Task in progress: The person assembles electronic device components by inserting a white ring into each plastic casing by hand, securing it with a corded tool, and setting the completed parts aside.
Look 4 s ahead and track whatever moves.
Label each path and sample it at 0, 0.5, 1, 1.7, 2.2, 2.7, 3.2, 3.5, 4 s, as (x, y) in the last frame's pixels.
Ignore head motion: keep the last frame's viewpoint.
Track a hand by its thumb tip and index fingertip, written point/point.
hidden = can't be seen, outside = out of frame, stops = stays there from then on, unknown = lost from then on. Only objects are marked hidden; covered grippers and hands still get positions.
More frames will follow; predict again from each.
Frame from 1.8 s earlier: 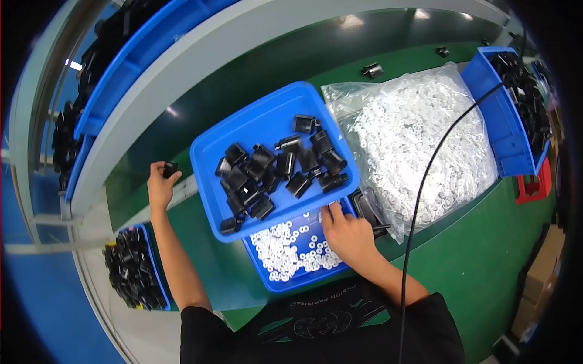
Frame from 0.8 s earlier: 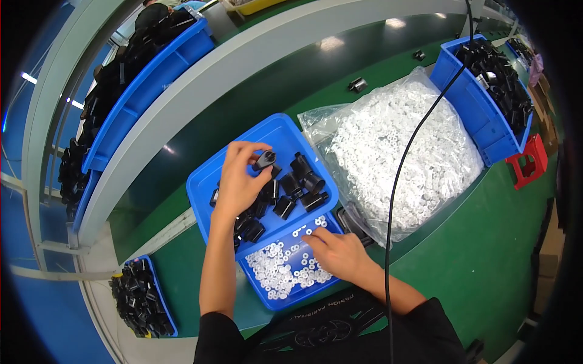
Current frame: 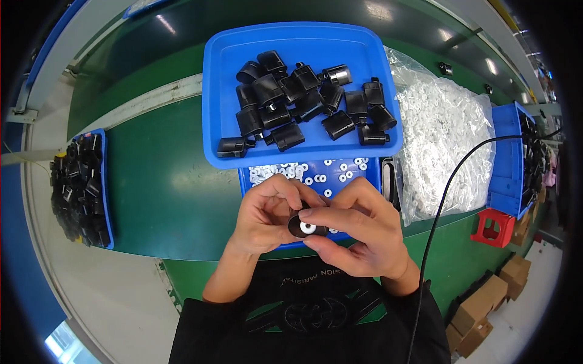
black plastic casing: (305, 225) (320, 223) (302, 231) (325, 236) (310, 216) (316, 226) (324, 238) (332, 225) (314, 238)
black rod tool: hidden hidden (382, 221) hidden hidden hidden hidden hidden (389, 255)
left hand: (297, 239)/(291, 207) (305, 238)/(300, 202) (333, 228)/(337, 215) (351, 254)/(346, 227) (324, 234)/(331, 214) (334, 244)/(336, 222) (352, 255)/(347, 227) (346, 243)/(345, 219) (334, 251)/(348, 233)
right hand: (312, 244)/(308, 215) (322, 234)/(319, 201) (513, 262)/(465, 260) (432, 280)/(406, 275) (435, 252)/(401, 263) (409, 264)/(389, 265) (416, 280)/(390, 275) (338, 319)/(370, 292) (522, 310)/(481, 302)

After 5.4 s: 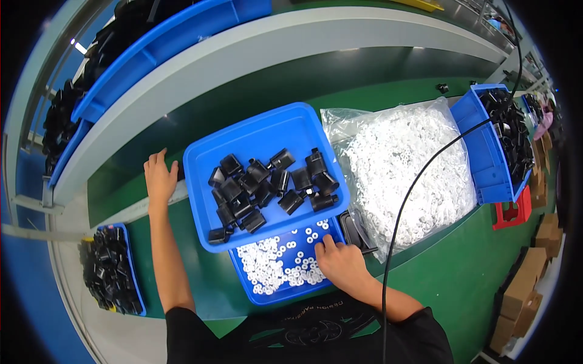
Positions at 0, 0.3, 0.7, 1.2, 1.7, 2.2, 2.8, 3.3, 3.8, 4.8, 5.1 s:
black plastic casing: (325, 183) (325, 183) (331, 186) (265, 236) (271, 269) (278, 273) (284, 269) (289, 283) (294, 286) (269, 294) (251, 279)
black rod tool: (370, 250) hidden hidden hidden hidden hidden hidden (304, 283) (311, 277) (325, 265) (354, 256)
small white ring: hidden hidden hidden hidden (277, 263) (284, 265) hidden hidden hidden hidden (249, 272)
left hand: (181, 163)/(174, 150) (311, 187)/(327, 171) (319, 193)/(337, 176) (277, 251)/(261, 219) (273, 284)/(279, 251) (273, 290)/(284, 253) (277, 286)/(282, 248) (303, 288)/(301, 273) (309, 295)/(304, 275) (283, 294)/(277, 286) (266, 285)/(258, 270)
right hand: (330, 255)/(330, 251) (318, 254)/(321, 250) (323, 252)/(320, 246) (316, 254)/(314, 247) (288, 280)/(282, 258) (295, 281)/(284, 258) (299, 279)/(295, 259) (387, 293)/(343, 301) (319, 292)/(301, 291) (399, 256)/(364, 269) (333, 247)/(335, 240)

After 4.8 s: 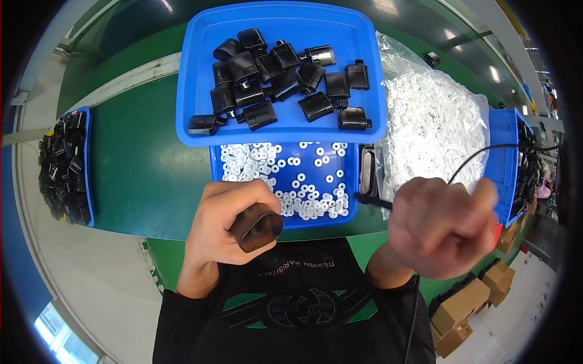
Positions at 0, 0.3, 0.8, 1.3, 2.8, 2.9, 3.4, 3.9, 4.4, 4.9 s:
black plastic casing: (256, 227) (236, 198) (151, 43) (189, 19) hidden hidden hidden hidden hidden hidden
black plastic casing: (337, 86) (337, 86) (337, 86) (337, 86) (299, 173) (303, 173) (312, 198) (320, 200) (285, 204) (299, 216)
black rod tool: (375, 201) (378, 200) (379, 199) (384, 198) hidden hidden hidden hidden (396, 214) (408, 277)
small white ring: hidden hidden hidden hidden (292, 171) (296, 172) (317, 193) (315, 193) hidden hidden
left hand: (271, 229)/(268, 217) (251, 211)/(245, 186) (159, 49)/(149, 36) (315, 67)/(319, 45) (263, 154)/(285, 148) (267, 154)/(288, 149) (285, 208)/(295, 148) (270, 178)/(272, 141) (303, 214)/(307, 180) (306, 235)/(326, 205)
right hand: (486, 219)/(443, 224) (340, 180)/(343, 173) (333, 186)/(334, 177) (327, 184)/(335, 181) (302, 194)/(308, 154) (306, 194)/(313, 154) (294, 224)/(312, 164) (296, 222)/(316, 166) (388, 279)/(352, 197) (470, 283)/(464, 277)

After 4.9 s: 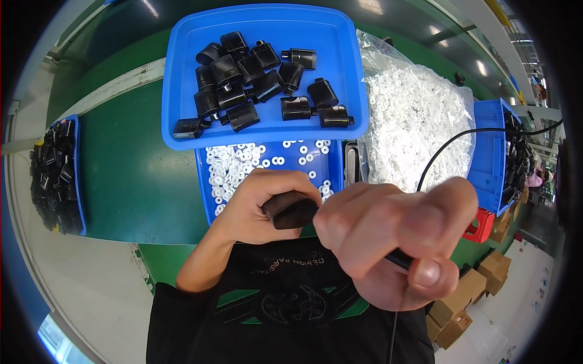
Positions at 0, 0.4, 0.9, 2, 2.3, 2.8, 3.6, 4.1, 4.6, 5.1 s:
black plastic casing: (291, 210) (288, 207) (280, 219) (154, 44) (160, 38) (180, 22) hidden hidden hidden hidden
black plastic casing: (302, 59) (302, 59) (302, 59) (302, 59) (302, 59) (306, 62) (302, 175) (284, 182) (300, 197) (302, 205)
black rod tool: (397, 258) (378, 233) (314, 226) hidden hidden hidden hidden (386, 211) (424, 239) (395, 237)
left hand: (298, 230)/(316, 200) (304, 226)/(314, 197) (297, 230)/(302, 209) (163, 47)/(152, 39) (196, 24)/(188, 11) (300, 79)/(304, 55) (304, 192)/(299, 155) (304, 195)/(301, 162) (318, 207)/(305, 179) (315, 214)/(310, 183)
right hand: (460, 262)/(452, 254) (433, 234)/(345, 215) (468, 278)/(414, 282) (301, 188)/(300, 182) (295, 190)/(301, 186) (298, 195)/(303, 184) (293, 206)/(308, 170) (368, 224)/(339, 182) (450, 242)/(404, 219) (420, 241)/(347, 233)

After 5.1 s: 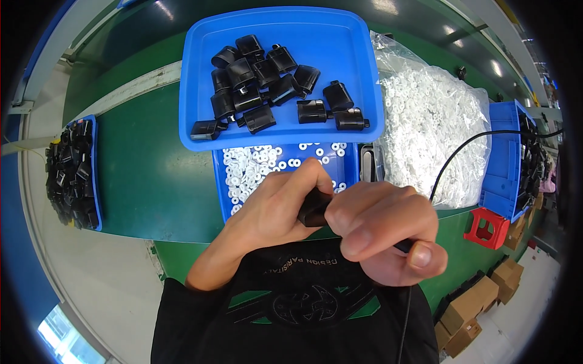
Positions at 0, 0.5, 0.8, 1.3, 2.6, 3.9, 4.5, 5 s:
black plastic casing: (314, 208) (300, 198) (295, 209) (299, 203) (163, 45) (163, 45) hidden hidden
black plastic casing: (337, 96) (337, 96) (337, 96) (337, 96) (340, 101) (310, 199) (294, 198) (289, 196)
black rod tool: (402, 245) (348, 214) (325, 219) (384, 237) hidden hidden hidden hidden
small white ring: hidden hidden hidden hidden hidden (308, 199) (298, 196) (289, 194)
left hand: (329, 217)/(324, 186) (319, 204)/(303, 180) (318, 213)/(300, 187) (320, 211)/(303, 185) (320, 96)/(351, 83) (306, 220)/(313, 168) (270, 210)/(282, 148) (270, 213)/(292, 163)
right hand: (427, 250)/(353, 239) (465, 259)/(404, 277) (435, 304)/(402, 296) (431, 239)/(325, 233) (319, 177)/(323, 174) (320, 218)/(320, 184) (303, 212)/(308, 183) (296, 216)/(304, 186)

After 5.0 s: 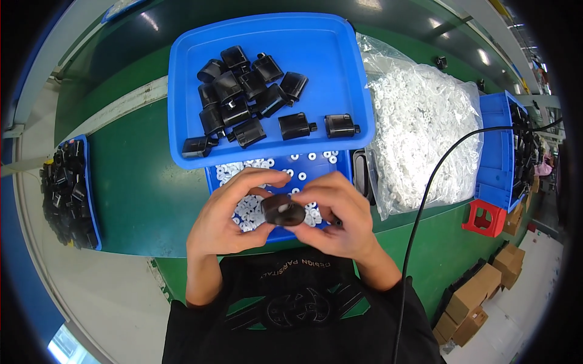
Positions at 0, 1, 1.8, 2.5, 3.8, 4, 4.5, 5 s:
black plastic casing: (283, 210) (268, 228) (286, 237) (287, 239) (284, 242) (284, 243) (281, 249) (268, 255)
black rod tool: hidden hidden (371, 279) (371, 274) (353, 271) (356, 274) (328, 281) (287, 288)
small white ring: (283, 207) (278, 221) hidden hidden hidden hidden hidden hidden
left hand: (266, 227)/(284, 176) (278, 233)/(295, 195) (309, 246)/(308, 219) (306, 248)/(308, 220) (305, 248)/(307, 221) (305, 248)/(305, 219) (311, 246)/(297, 222) (289, 257)/(284, 233)
right hand: (292, 228)/(297, 200) (289, 235)/(289, 208) (412, 275)/(319, 277) (426, 271)/(323, 287) (393, 271)/(308, 273) (396, 265)/(307, 270) (371, 274)/(297, 276) (436, 316)/(335, 352)

